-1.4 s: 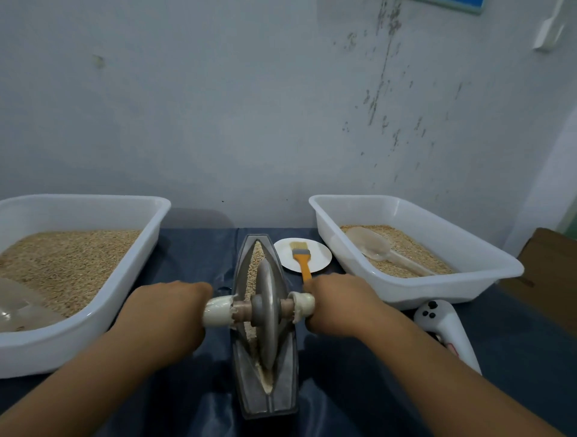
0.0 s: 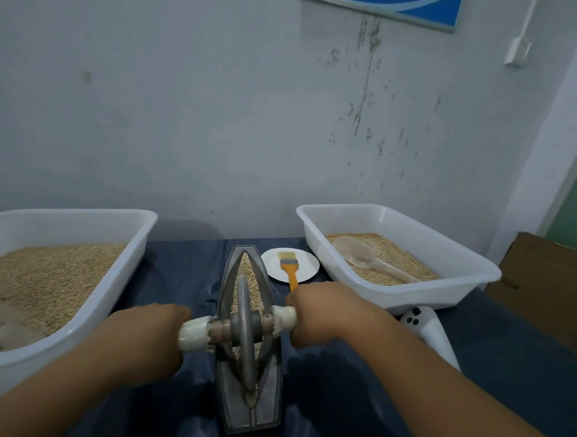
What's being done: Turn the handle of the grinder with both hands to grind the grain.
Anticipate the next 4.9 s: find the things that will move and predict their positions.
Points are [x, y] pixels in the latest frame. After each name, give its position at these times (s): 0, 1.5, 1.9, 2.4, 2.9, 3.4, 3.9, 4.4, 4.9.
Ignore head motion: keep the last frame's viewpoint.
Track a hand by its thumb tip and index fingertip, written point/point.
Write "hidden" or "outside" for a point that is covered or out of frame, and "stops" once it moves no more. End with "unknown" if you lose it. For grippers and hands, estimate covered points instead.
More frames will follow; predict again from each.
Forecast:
metal grinding wheel with white handles: [244, 328] [250, 290] [255, 331] [250, 267] [256, 333] [243, 266] [241, 332] [246, 273] [248, 318]
left hand: [174, 355]/[182, 340] [194, 300]/[195, 291] [168, 358]/[180, 338] [196, 275]/[199, 267] [169, 350]/[173, 335] [190, 278]/[194, 270] [162, 373]/[168, 353] [189, 291]/[194, 279] [171, 343]/[177, 328]
right hand: [294, 338]/[296, 324] [289, 291]/[285, 282] [306, 351]/[302, 335] [291, 277]/[286, 269] [312, 351]/[310, 337] [287, 268]/[285, 262] [302, 330]/[308, 319] [286, 277]/[289, 271] [297, 319]/[298, 313]

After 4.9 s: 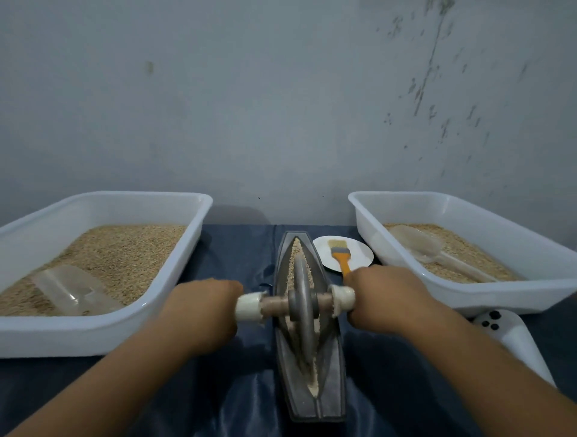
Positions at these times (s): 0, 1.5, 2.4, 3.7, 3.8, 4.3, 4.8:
metal grinding wheel with white handles: [304, 305] [302, 277] [307, 293] [299, 272] [300, 279] [313, 305] [305, 254]
left hand: [230, 321]/[235, 308] [240, 280]/[245, 273] [234, 297]/[238, 287] [233, 283]/[236, 274] [230, 293]/[234, 283] [225, 305]/[232, 296] [239, 256]/[245, 250]
right hand: [355, 310]/[357, 304] [343, 286]/[341, 274] [349, 305]/[352, 296] [341, 271]/[340, 262] [347, 280]/[342, 268] [361, 327]/[363, 316] [345, 263]/[346, 257]

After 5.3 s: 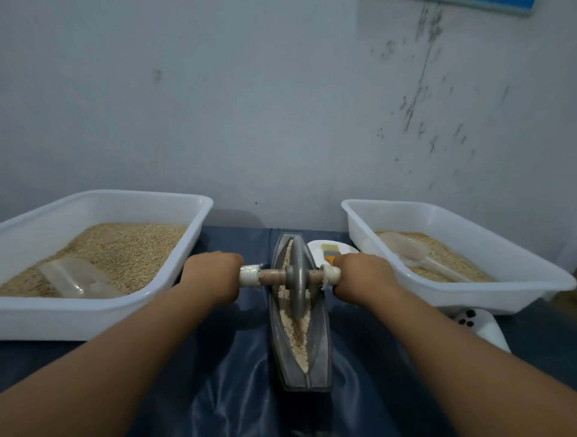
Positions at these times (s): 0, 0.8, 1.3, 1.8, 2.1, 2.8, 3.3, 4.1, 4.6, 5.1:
metal grinding wheel with white handles: [298, 278] [302, 297] [300, 270] [295, 283] [299, 293] [299, 288] [295, 268] [306, 300] [300, 254] [314, 310]
left hand: [231, 281]/[237, 273] [226, 293]/[234, 288] [235, 268]/[242, 261] [232, 287]/[238, 281] [234, 289]/[239, 284] [233, 285]/[238, 281] [235, 269]/[240, 264] [226, 293]/[233, 288] [237, 252]/[245, 245] [237, 286]/[241, 281]
right hand: [339, 284]/[333, 271] [351, 307]/[354, 305] [340, 278]/[332, 267] [342, 286]/[336, 277] [347, 301]/[345, 293] [342, 300]/[341, 291] [335, 273]/[330, 259] [353, 317]/[353, 310] [339, 266]/[337, 260] [357, 333]/[356, 322]

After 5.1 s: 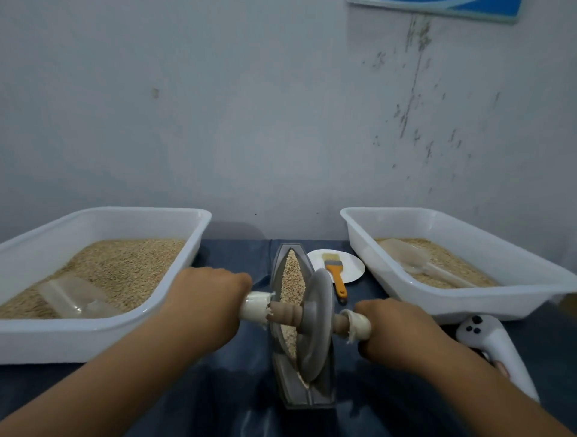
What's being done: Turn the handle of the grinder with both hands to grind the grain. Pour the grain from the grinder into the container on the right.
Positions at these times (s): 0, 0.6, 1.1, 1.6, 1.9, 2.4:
metal grinding wheel with white handles: [315, 321] [306, 306] [300, 285] [305, 314] [291, 270] [265, 227]
left hand: [236, 299]/[240, 294] [247, 298]/[253, 287] [251, 286]/[251, 276] [239, 353]/[245, 324] [238, 337]/[234, 321] [266, 289]/[257, 284]
right hand: [361, 344]/[359, 333] [334, 306]/[332, 299] [326, 284]/[324, 274] [324, 296]/[323, 288] [314, 238]/[301, 201] [380, 312]/[378, 317]

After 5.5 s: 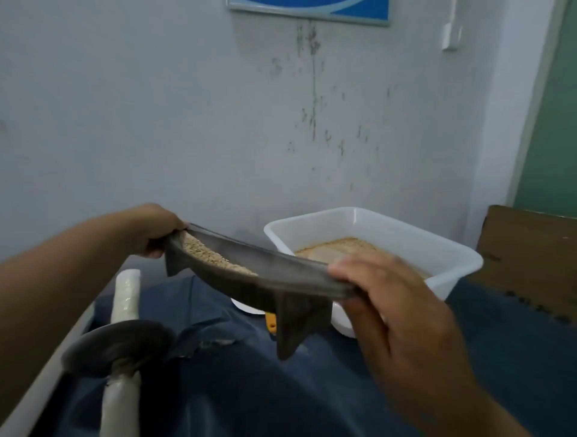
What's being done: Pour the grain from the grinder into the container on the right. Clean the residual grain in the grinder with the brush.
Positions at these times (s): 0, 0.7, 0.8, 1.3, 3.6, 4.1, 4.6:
boat-shaped metal grinder trough: hidden [352, 235] [359, 235] [380, 214] [225, 385] stops
orange-handled brush: [271, 322] [271, 322] [271, 322] [271, 322] [271, 322] [259, 267] [208, 298]

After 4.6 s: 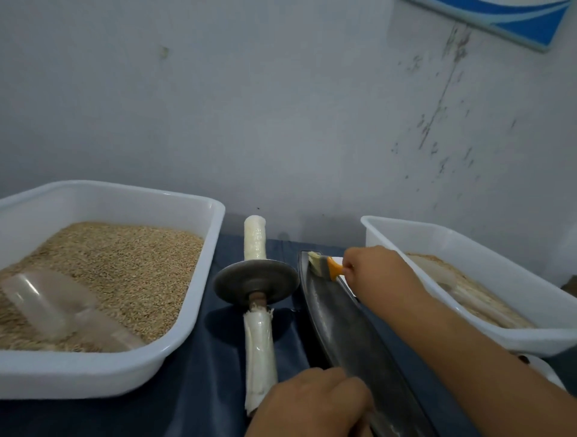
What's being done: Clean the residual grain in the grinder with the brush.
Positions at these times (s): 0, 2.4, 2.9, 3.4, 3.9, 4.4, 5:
orange-handled brush: [334, 268] [360, 241] [382, 348] [459, 356] [352, 342] [360, 334] [363, 301]
left hand: [383, 417]/[375, 403] [347, 398]/[346, 407] [319, 351]/[327, 347] [315, 363]/[324, 361] [314, 362]/[321, 358] stops
right hand: [349, 269]/[349, 270] [348, 248]/[349, 247] [370, 362]/[360, 352] [441, 334]/[452, 351] [337, 323]/[350, 329] [350, 321]/[357, 327] [356, 292]/[363, 303]

